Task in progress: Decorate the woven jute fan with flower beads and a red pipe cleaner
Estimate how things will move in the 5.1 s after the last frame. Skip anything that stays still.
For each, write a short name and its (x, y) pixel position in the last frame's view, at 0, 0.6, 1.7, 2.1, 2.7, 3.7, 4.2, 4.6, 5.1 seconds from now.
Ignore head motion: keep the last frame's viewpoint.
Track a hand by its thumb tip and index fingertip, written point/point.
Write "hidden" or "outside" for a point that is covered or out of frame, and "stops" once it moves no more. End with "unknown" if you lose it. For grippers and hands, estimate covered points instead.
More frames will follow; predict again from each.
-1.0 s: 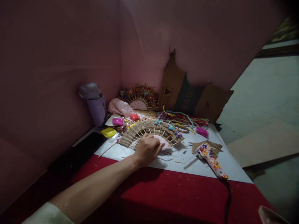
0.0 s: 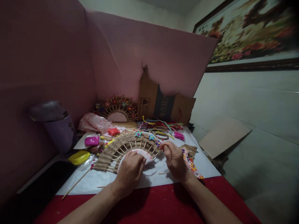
left hand: (143, 160)/(143, 166) (148, 168)/(146, 170) (108, 145)/(113, 146) (110, 144)/(113, 146) (126, 144)/(126, 145) (158, 186)/(161, 190) (156, 179)/(154, 186) (150, 182)/(155, 191) (158, 183)/(156, 192)
right hand: (166, 147)/(161, 150) (163, 151)/(161, 157) (160, 153)/(162, 161) (160, 153)/(162, 161) (164, 151)/(164, 159) (194, 148)/(194, 151) (192, 159)/(194, 159) (197, 157)/(195, 155) (185, 135)/(185, 139)

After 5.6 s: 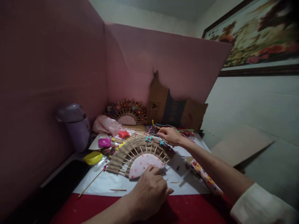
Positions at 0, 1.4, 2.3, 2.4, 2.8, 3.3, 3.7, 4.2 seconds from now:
woven jute fan: (140, 153) (132, 155) (144, 155) stops
brown clay in a clear bag: (107, 151) (130, 135) (158, 163) (160, 165) (159, 165) (156, 166) (159, 157) (157, 158)
left hand: (170, 190)/(163, 195) (151, 159)/(153, 161) (160, 164)/(163, 157) (161, 167)/(164, 160) (157, 163)/(158, 157) (156, 164)/(160, 160) (159, 166)/(157, 166) (157, 169)/(156, 177)
right hand: (158, 133)/(159, 136) (131, 134)/(129, 129) (172, 155)/(168, 151) (170, 158)/(166, 158) (165, 160)/(164, 165) (165, 165)/(164, 168) (169, 166)/(168, 169) (168, 168)/(166, 169)

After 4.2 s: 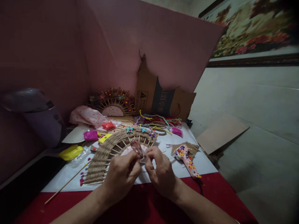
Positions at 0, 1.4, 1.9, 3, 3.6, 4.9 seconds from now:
brown clay in a clear bag: (137, 150) (137, 160) (137, 157) (137, 161) (137, 159) (135, 161)
left hand: (137, 161)/(137, 168) (141, 160)/(143, 155) (140, 153)/(139, 152) (142, 156)/(139, 157) (141, 155)/(138, 154) (140, 156)/(137, 158)
right hand: (149, 159)/(146, 160) (141, 158)/(142, 158) (146, 153)/(144, 153) (142, 157)/(142, 158) (143, 157)/(144, 159) (145, 154)/(144, 156)

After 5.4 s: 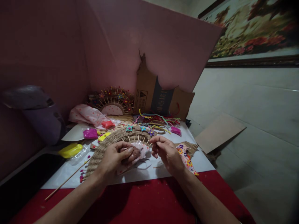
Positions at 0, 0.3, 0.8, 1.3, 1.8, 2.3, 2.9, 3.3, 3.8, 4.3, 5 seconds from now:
brown clay in a clear bag: (133, 154) (134, 155) (134, 154) (133, 150) (133, 153) (131, 151) (136, 157) (136, 160) (137, 160) (138, 161) (137, 164)
left hand: (138, 148)/(135, 150) (139, 149)/(135, 150) (139, 149)/(133, 149) (136, 144)/(132, 144) (141, 151)/(136, 146) (139, 149)/(133, 145) (142, 152)/(138, 150) (141, 152)/(140, 153) (143, 154)/(140, 156) (143, 153)/(142, 157) (143, 153)/(139, 159)
right hand: (156, 143)/(151, 142) (146, 152)/(143, 149) (160, 137)/(159, 140) (150, 145)/(146, 147) (141, 157)/(137, 147) (145, 150)/(144, 144) (146, 150)/(147, 156) (145, 150)/(145, 153) (144, 153)/(144, 156) stops

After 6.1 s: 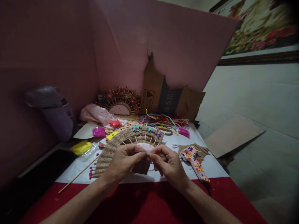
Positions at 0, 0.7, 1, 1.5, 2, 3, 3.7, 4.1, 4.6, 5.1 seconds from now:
brown clay in a clear bag: (142, 163) (143, 167) (144, 161) (144, 160) (99, 129) (102, 134) stops
left hand: (148, 152)/(147, 157) (148, 156)/(146, 159) (147, 152)/(144, 158) (141, 145)/(141, 152) (108, 124)/(98, 116) (154, 166)/(146, 166) (151, 162)/(154, 167) (151, 161)/(152, 172) (155, 171)/(151, 175) (159, 177)/(151, 176)
right hand: (151, 154)/(152, 157) (150, 155)/(151, 159) (152, 155)/(153, 159) (156, 150)/(155, 154) (154, 149)/(151, 150) (158, 171)/(150, 149) (173, 164)/(158, 152) (172, 162)/(157, 152) (163, 142)/(162, 144) (150, 136)/(150, 142)

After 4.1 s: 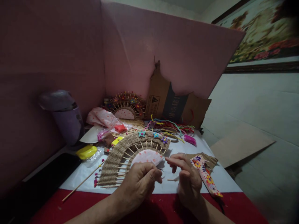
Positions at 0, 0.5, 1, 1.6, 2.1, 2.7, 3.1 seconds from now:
left hand: (161, 171)/(162, 183) (165, 182)/(160, 186) (168, 189)/(159, 187) (168, 191)/(158, 186) (170, 201)/(158, 191) (172, 204)/(159, 194) (171, 200)/(158, 192)
right hand: (185, 173)/(167, 161) (172, 151)/(170, 152) (156, 143)/(157, 149) (193, 108)/(193, 112) (138, 150)/(135, 152) (144, 114)/(146, 117) (137, 132)/(135, 134)

